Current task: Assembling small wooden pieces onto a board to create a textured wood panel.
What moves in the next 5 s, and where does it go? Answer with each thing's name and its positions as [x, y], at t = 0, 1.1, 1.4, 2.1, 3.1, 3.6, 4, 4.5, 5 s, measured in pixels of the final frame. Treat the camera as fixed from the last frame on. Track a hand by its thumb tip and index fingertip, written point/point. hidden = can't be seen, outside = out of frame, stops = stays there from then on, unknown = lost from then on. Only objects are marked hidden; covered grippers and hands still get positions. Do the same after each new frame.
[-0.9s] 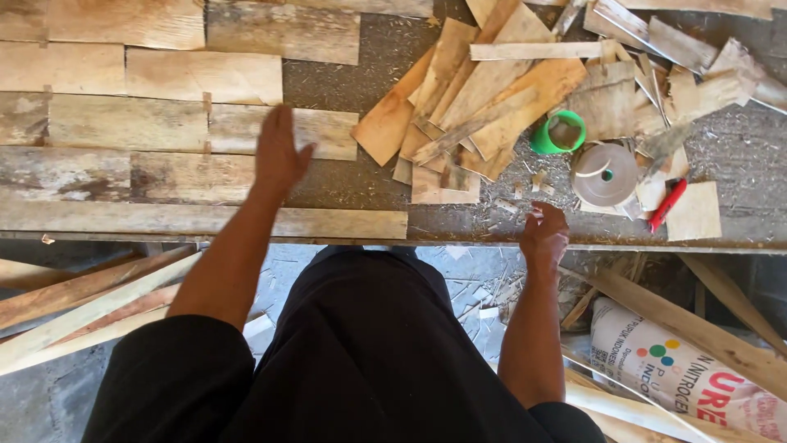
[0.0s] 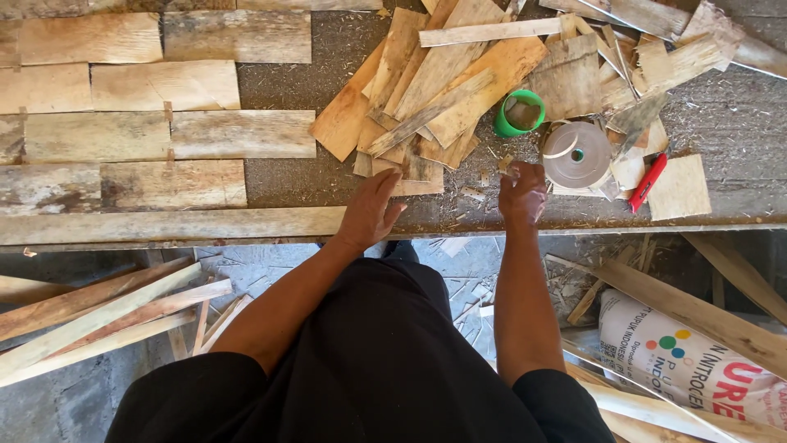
small strip of brown paper tape: [505, 164] [516, 122] [514, 118] [521, 119] [521, 119] [516, 118] [508, 120] [510, 123] [507, 116]
left hand: [402, 206]/[397, 172] [488, 138]/[489, 135] [497, 124]/[488, 127] [517, 120]/[492, 126] [513, 122]/[508, 130] [505, 119]/[501, 125] [508, 121]/[499, 127] [509, 124]/[500, 126] [500, 119]/[497, 124]
right hand: [507, 179]/[513, 167] [529, 125]/[529, 121] [525, 119]/[542, 103] [526, 120]/[543, 116] [532, 123]/[550, 111] [534, 117]/[549, 104] [514, 120]/[525, 118] [524, 115]/[527, 118] [541, 117]/[543, 112]

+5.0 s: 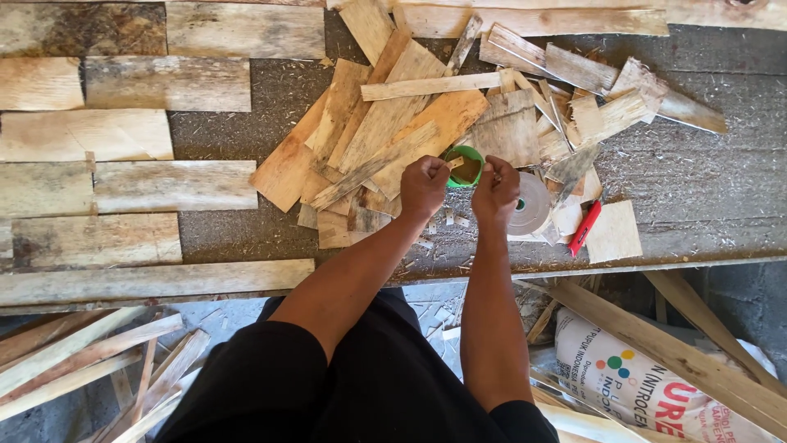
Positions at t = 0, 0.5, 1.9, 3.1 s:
small strip of brown paper tape: [454, 164] [392, 168] [31, 158] [18, 166]
left hand: [448, 165]/[445, 169] [385, 173]/[384, 180] [64, 196]/[40, 191] [67, 198]/[30, 173]
right hand: [487, 164]/[489, 158] [402, 167]/[403, 167] [29, 148]/[35, 144] [12, 155]/[16, 148]

